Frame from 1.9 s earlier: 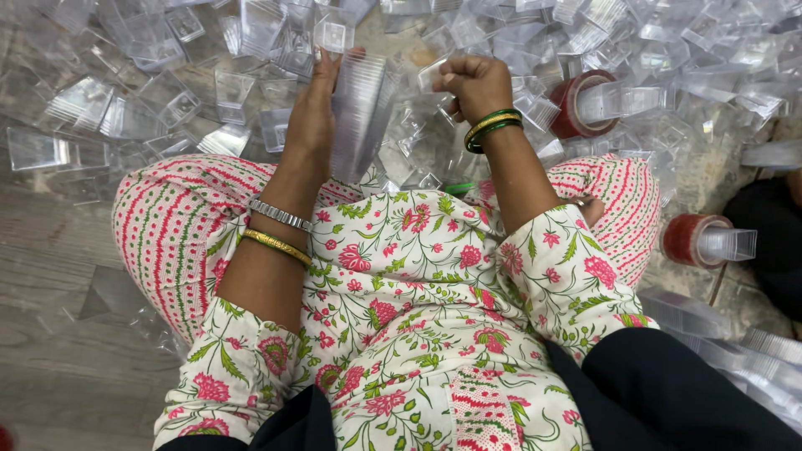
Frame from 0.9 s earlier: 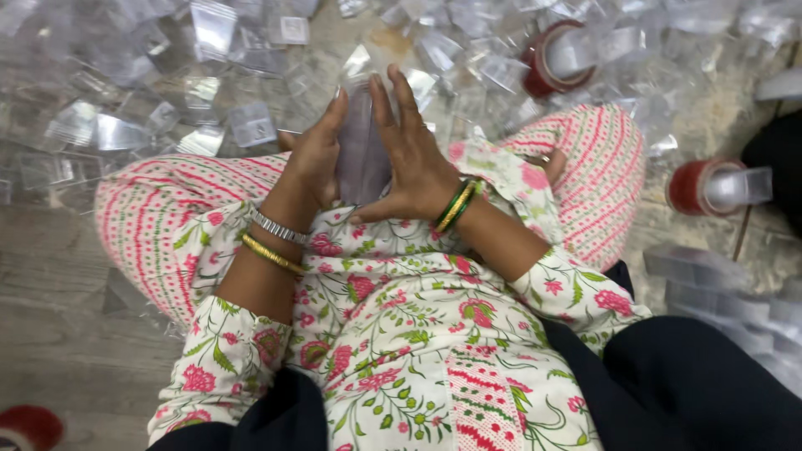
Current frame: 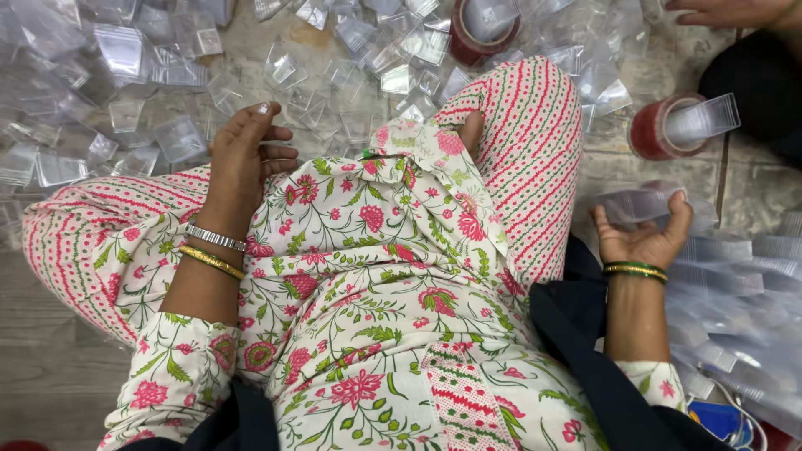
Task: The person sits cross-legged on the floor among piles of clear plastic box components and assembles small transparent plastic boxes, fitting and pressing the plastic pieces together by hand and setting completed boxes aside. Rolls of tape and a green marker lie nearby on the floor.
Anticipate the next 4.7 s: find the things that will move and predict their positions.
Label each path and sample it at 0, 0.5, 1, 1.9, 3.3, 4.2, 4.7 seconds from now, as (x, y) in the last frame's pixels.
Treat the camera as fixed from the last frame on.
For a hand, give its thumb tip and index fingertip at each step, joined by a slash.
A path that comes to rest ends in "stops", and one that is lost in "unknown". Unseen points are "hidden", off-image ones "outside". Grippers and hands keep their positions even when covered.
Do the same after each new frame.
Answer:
long stack of clear plastic boxes: (648, 205) (711, 209) (686, 186) stops
left hand: (263, 110)/(277, 109) (265, 120)/(273, 115) (299, 97)/(300, 63) (292, 75)/(268, 57) (357, 123)/(324, 47) (394, 237)/(398, 225) (296, 149)/(291, 132)
right hand: (682, 193)/(647, 190) (755, 206)/(719, 196) (481, 36)/(473, 21) (401, 76)/(394, 70) (397, 81)/(384, 45) (393, 76)/(383, 67) (375, 47)/(367, 47)

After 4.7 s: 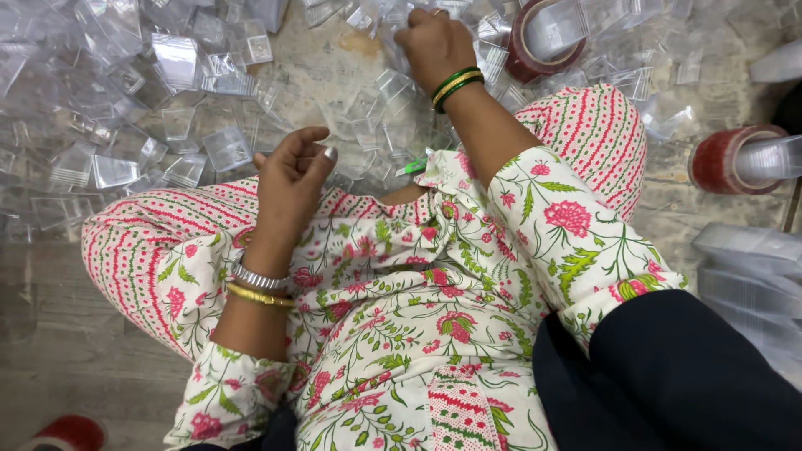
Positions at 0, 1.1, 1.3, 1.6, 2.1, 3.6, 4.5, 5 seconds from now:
short stack of clear plastic boxes: hidden (345, 142) (344, 142) (334, 144) (334, 149) (331, 158) (338, 158) (338, 156)
left hand: (331, 156)/(327, 136) (376, 162)/(348, 111) (368, 152)/(340, 112) (352, 139)/(327, 115) (324, 124)/(318, 117) (339, 129)/(340, 143) (342, 136)/(348, 116) (347, 146)/(350, 114)
right hand: (416, 48)/(408, 48) (463, 66)/(455, 59) (452, 74)/(437, 61) (448, 64)/(435, 57) (446, 55)/(433, 50) (442, 104)/(442, 91) (422, 161)/(420, 159) (418, 122)/(415, 112)

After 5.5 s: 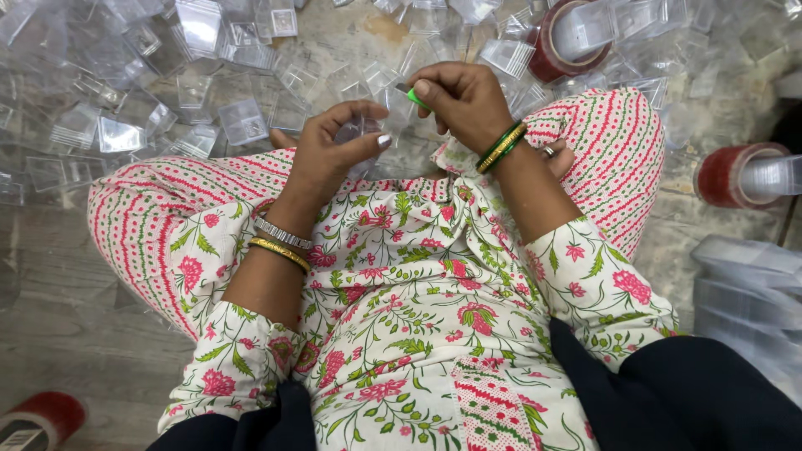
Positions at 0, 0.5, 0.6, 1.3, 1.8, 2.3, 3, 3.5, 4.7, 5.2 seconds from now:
green utility knife: (420, 99) (412, 110) (411, 110) (433, 93) (423, 135) stops
short stack of clear plastic boxes: (357, 142) (355, 144) (355, 143) (336, 132) (344, 136) (361, 150) (359, 146) (362, 145) (338, 140) (330, 138)
left hand: (382, 139)/(384, 116) (381, 138)/(375, 115) (378, 133)/(372, 111) (349, 104)/(344, 89) (368, 117)/(359, 109) (383, 134)/(373, 137) (377, 127)/(368, 109) (360, 108)/(375, 98) (320, 89)/(340, 99) (308, 85)/(329, 99)
right hand: (419, 85)/(411, 87) (410, 96)/(408, 107) (408, 101)/(406, 110) (423, 79)/(420, 89) (404, 103)/(395, 83) (394, 106)/(385, 103) (395, 76)/(387, 67) (399, 93)/(393, 90) (449, 48)/(420, 22) (442, 54)/(449, 48)

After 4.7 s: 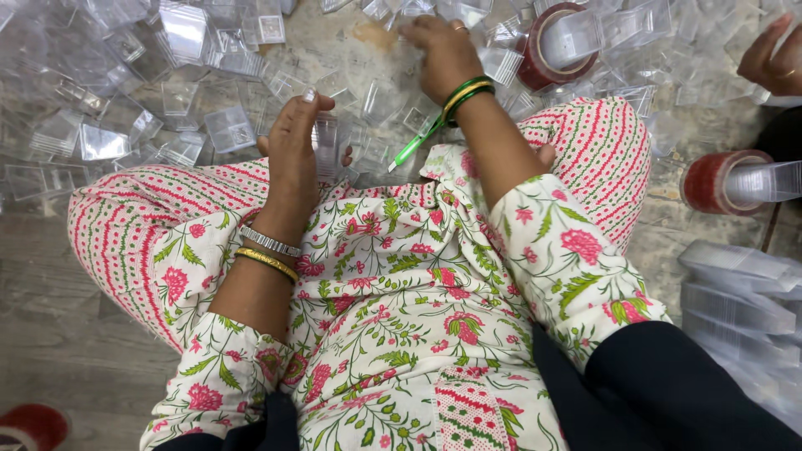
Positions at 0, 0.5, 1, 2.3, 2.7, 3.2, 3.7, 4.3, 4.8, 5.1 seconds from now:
short stack of clear plastic boxes: (326, 147) (318, 145) (318, 145) (322, 148) (327, 154) (342, 157) (341, 157) (344, 154) stops
small clear plastic box: hidden hidden hidden hidden (378, 105) (351, 85) (359, 104) (591, 28) (582, 29) (582, 29)
left hand: (308, 96)/(328, 106) (295, 92)/(317, 106) (295, 93)/(319, 109) (299, 95)/(323, 112) (313, 106)/(327, 114) (321, 98)/(351, 125) (330, 102)/(351, 113) (333, 108)/(346, 120) (347, 117)/(353, 118) (359, 126)/(358, 114)
right hand: (438, 55)/(409, 29) (431, 61)/(438, 55) (437, 73)/(438, 64) (428, 65)/(420, 47) (386, 103)/(385, 86) (388, 88)/(379, 75) (391, 98)/(388, 82) (596, 32)/(600, 19) (389, 101)/(390, 85) (398, 95)/(395, 80)

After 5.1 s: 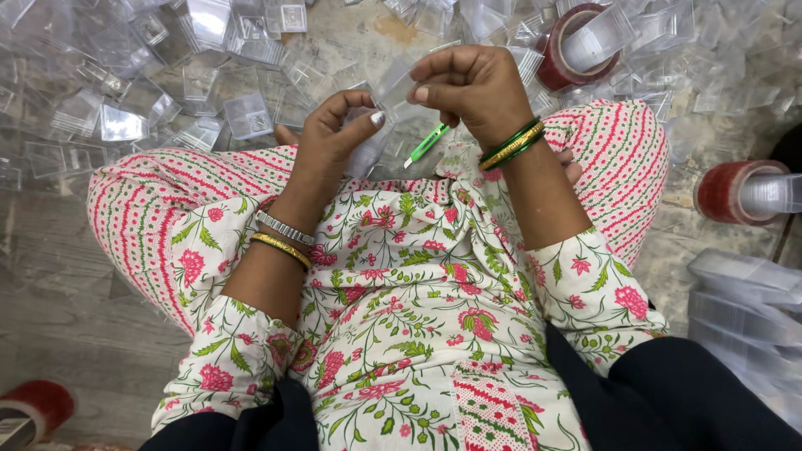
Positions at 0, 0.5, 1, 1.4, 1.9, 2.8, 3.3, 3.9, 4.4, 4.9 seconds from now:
short stack of clear plastic boxes: (365, 148) (367, 144) (363, 140) (324, 121) (333, 123) (345, 128) (345, 131) (346, 130) (348, 131) (354, 136)
small clear plastic box: (401, 85) (603, 15) (599, 29) (618, 23) stops
left hand: (377, 119)/(376, 107) (380, 121)/(374, 104) (376, 116)/(370, 99) (311, 81)/(303, 66) (327, 87)/(319, 75) (345, 93)/(339, 81) (345, 95)/(340, 83) (346, 95)/(341, 82) (351, 98)/(346, 89) (362, 106)/(359, 96)
right hand: (420, 88)/(417, 74) (606, 8)/(611, 3) (604, 30)/(608, 19) (493, 13)/(489, 4) (400, 73)/(403, 51) (409, 108)/(424, 91) (473, 64)/(472, 59) (460, 61)/(465, 54) (438, 60)/(435, 50) (414, 62)/(406, 59)

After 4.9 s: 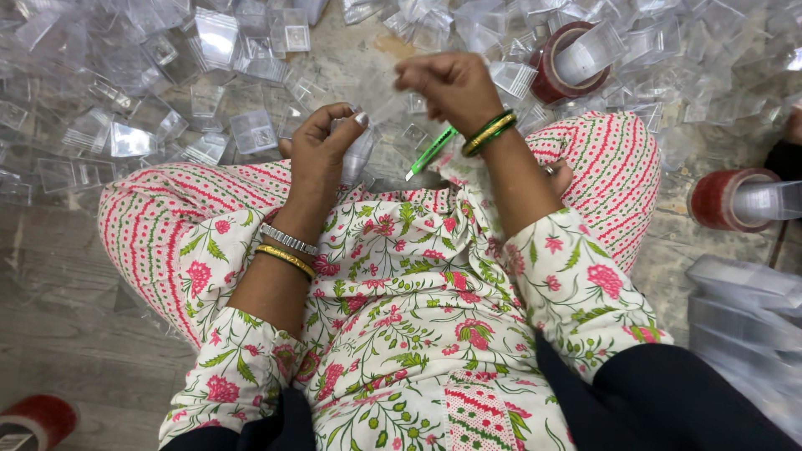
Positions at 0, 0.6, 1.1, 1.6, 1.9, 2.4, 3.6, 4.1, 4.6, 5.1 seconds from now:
small clear plastic box: hidden hidden hidden hidden hidden (375, 121) (383, 89) (401, 57) (418, 88) (418, 88)
left hand: (362, 121)/(359, 112) (312, 97)/(354, 106) (332, 109)/(368, 106) (341, 109)/(371, 112) (345, 109)/(366, 110) (348, 110)/(365, 112) (352, 110)/(371, 121) (350, 111)/(366, 123) (342, 105)/(367, 123) (341, 111)/(365, 121)
right hand: (412, 79)/(404, 77) (418, 88)/(415, 76) (417, 100)/(406, 88) (390, 138)/(379, 126) (395, 124)/(384, 111) (393, 135)/(384, 120) (405, 107)/(401, 93) (420, 73)/(420, 60) (394, 124)/(384, 119) (608, 43)/(619, 47)

